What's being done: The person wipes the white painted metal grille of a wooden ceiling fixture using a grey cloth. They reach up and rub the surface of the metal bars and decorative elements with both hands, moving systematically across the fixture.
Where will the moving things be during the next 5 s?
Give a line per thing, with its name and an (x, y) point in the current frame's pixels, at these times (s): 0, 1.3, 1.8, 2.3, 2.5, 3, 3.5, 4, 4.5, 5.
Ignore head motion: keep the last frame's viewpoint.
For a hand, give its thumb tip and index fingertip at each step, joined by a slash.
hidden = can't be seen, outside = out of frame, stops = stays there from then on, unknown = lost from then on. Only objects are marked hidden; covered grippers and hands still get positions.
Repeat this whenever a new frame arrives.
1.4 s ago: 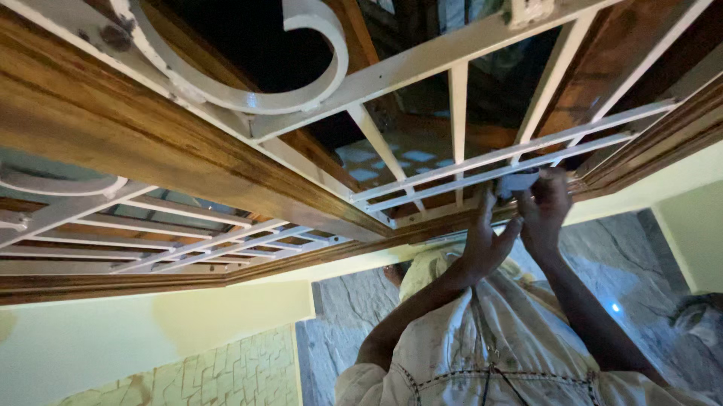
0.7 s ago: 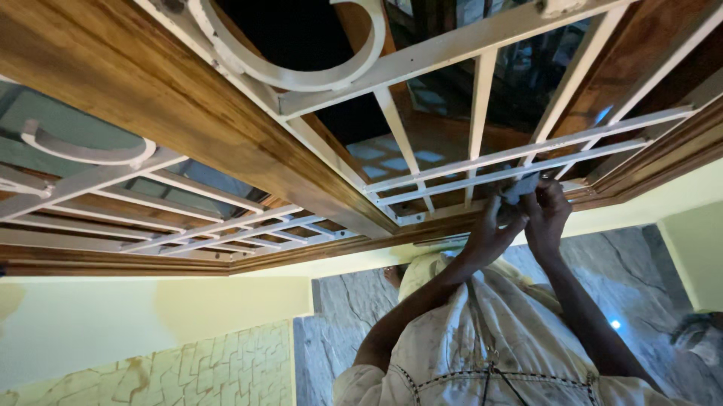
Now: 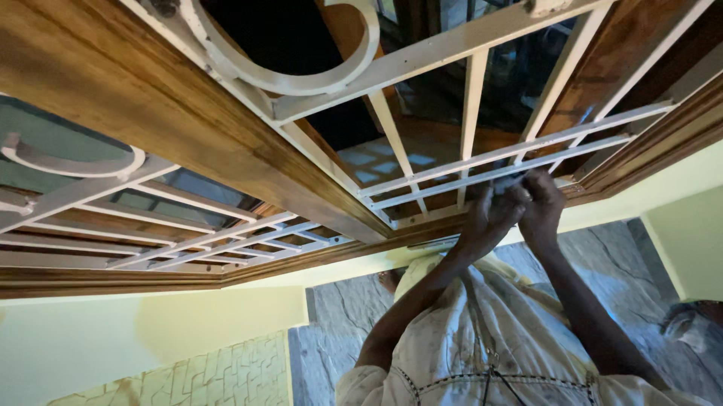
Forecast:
grey cleaning cloth: (507, 186) (576, 182) (570, 162) (583, 147) (592, 140) (572, 125) (607, 122) (606, 64) (597, 63) (592, 102)
left hand: (517, 212)/(511, 187) (557, 226)/(540, 177) (561, 216)/(528, 156) (555, 218)/(536, 158) (554, 217)/(537, 160) (532, 202)/(512, 143) (549, 199)/(518, 130) (597, 147)/(546, 65) (600, 138)/(549, 54) (591, 178)/(540, 98)
right hand: (514, 185)/(517, 176) (616, 171)/(610, 188) (609, 152)/(613, 151) (613, 147)/(627, 135) (645, 146)/(653, 145) (589, 122)/(624, 114) (687, 103)/(685, 95) (629, 62)/(716, 12) (644, 55)/(647, 48) (641, 82)/(650, 73)

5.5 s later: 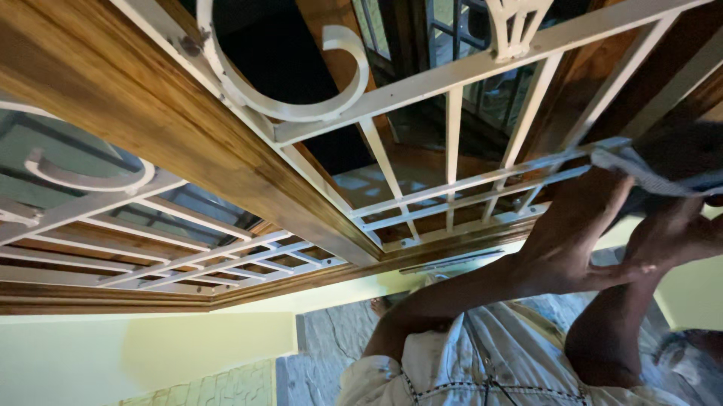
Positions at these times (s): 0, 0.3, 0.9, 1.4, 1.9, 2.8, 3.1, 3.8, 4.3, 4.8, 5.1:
grey cleaning cloth: (650, 178) (586, 153) (554, 169) (565, 171) (509, 197) (417, 220) (455, 211) (463, 206) (422, 215) (492, 195) (430, 224)
left hand: (651, 269)/(616, 169) (562, 234)/(519, 173) (531, 206)/(499, 162) (523, 218)/(496, 171) (467, 239)/(447, 197) (405, 256)/(364, 241) (428, 251)/(391, 225) (431, 249)/(398, 219) (408, 256)/(372, 238) (431, 238)/(404, 208) (394, 266)/(363, 251)
right hand: (688, 168)/(698, 171) (589, 176)/(601, 159) (569, 163)/(577, 155) (580, 169)/(587, 161) (516, 195)/(524, 187) (423, 240)/(420, 222) (462, 222)/(471, 206) (476, 207)/(485, 191) (430, 225)/(426, 206) (516, 201)/(524, 187) (444, 230)/(440, 220)

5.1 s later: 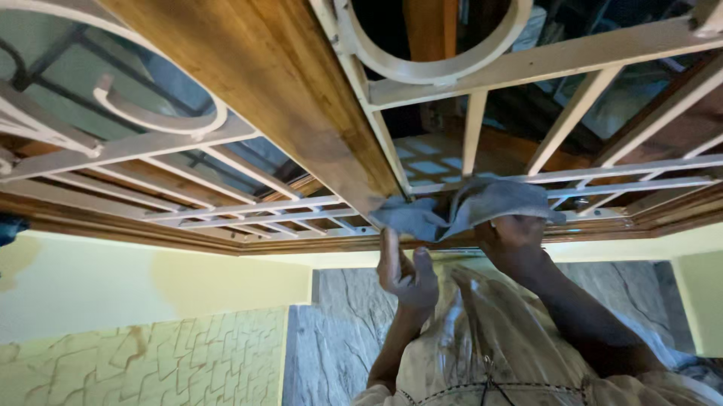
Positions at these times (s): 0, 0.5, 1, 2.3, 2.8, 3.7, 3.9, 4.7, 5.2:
grey cleaning cloth: (465, 210) (592, 194) (606, 191) (491, 219) (448, 206) (378, 200) (379, 199) (406, 114) (402, 173)
left hand: (419, 248)/(388, 228) (508, 232)/(507, 199) (523, 235)/(513, 194) (422, 235)/(418, 233) (380, 214)/(369, 215) (308, 187)/(298, 184) (340, 199)/(313, 184) (388, 168)/(363, 118) (385, 261)/(354, 188)
right hand: (481, 218)/(479, 207) (600, 185)/(626, 176) (618, 190)/(623, 186) (494, 228)/(497, 213) (456, 204)/(460, 189) (402, 184)/(412, 156) (397, 183)/(404, 151) (399, 188)/(417, 146) (394, 199)/(422, 166)

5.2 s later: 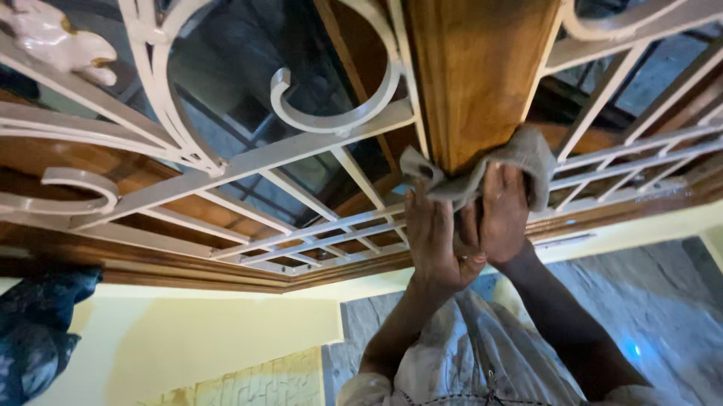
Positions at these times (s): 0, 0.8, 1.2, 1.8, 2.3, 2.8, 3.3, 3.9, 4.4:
grey cleaning cloth: (480, 171) (490, 197) (494, 207) (471, 243) (472, 252) (480, 237) (435, 236) (408, 231) (350, 243)
left hand: (483, 253)/(439, 191) (477, 250)/(445, 187) (473, 264)/(450, 215) (471, 283)/(455, 243) (460, 285)/(444, 252) (457, 291)/(432, 247) (401, 284)/(354, 248) (373, 276)/(354, 250) (330, 278)/(314, 261)
right hand: (468, 199)/(496, 162) (463, 228)/(473, 207) (489, 232)/(496, 224) (485, 249)/(492, 243) (476, 251)/(487, 247) (475, 237)/(501, 224) (402, 255)/(402, 232) (390, 255)/(397, 228) (313, 266)/(303, 248)

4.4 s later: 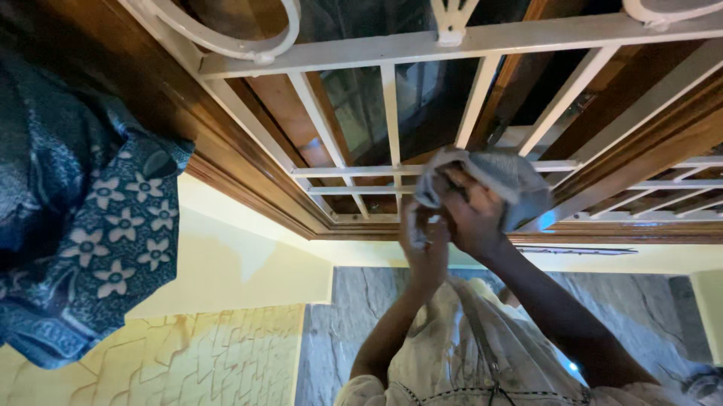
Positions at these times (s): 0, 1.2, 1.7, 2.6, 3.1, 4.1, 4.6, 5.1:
grey cleaning cloth: (486, 183) (488, 180) (452, 189) (480, 172) (395, 186) (440, 175) (487, 189) (488, 214)
left hand: (440, 219)/(427, 196) (436, 212)/(424, 190) (381, 176)/(383, 174) (443, 182)/(434, 163) (350, 190)/(345, 186) (415, 186)/(408, 172) (457, 196)/(457, 183) (480, 222)/(480, 210)
right hand: (436, 200)/(439, 176) (486, 194)/(494, 179) (496, 180)/(505, 160) (513, 186)/(517, 181) (428, 194)/(421, 184) (480, 192)/(483, 185) (515, 193)/(521, 188) (502, 225)/(504, 209)

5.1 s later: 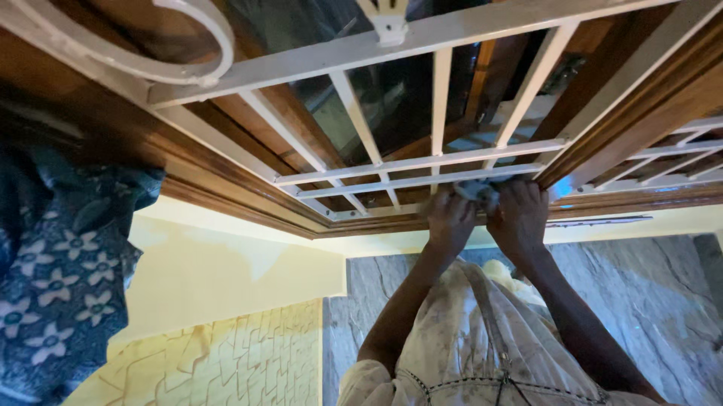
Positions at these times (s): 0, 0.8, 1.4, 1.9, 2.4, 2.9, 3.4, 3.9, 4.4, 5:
grey cleaning cloth: (478, 193) (476, 194) (429, 192) (421, 198) (391, 197) (408, 210) (432, 221) (463, 218) (466, 121) (483, 112)
left hand: (471, 202)/(469, 190) (475, 201)/(467, 192) (426, 197)/(411, 184) (423, 214)/(414, 209) (402, 198)/(373, 183) (412, 216)/(397, 200) (403, 229)/(399, 212) (413, 231)/(399, 215) (334, 113)/(316, 103) (445, 60)/(416, 52)
right hand: (493, 204)/(494, 187) (485, 199)/(491, 190) (441, 198)/(446, 184) (438, 210)/(437, 198) (417, 253)/(411, 232) (437, 227)/(443, 183) (465, 226)/(458, 209) (525, 168)/(526, 169) (608, 38)/(621, 29) (571, 34)/(577, 13)

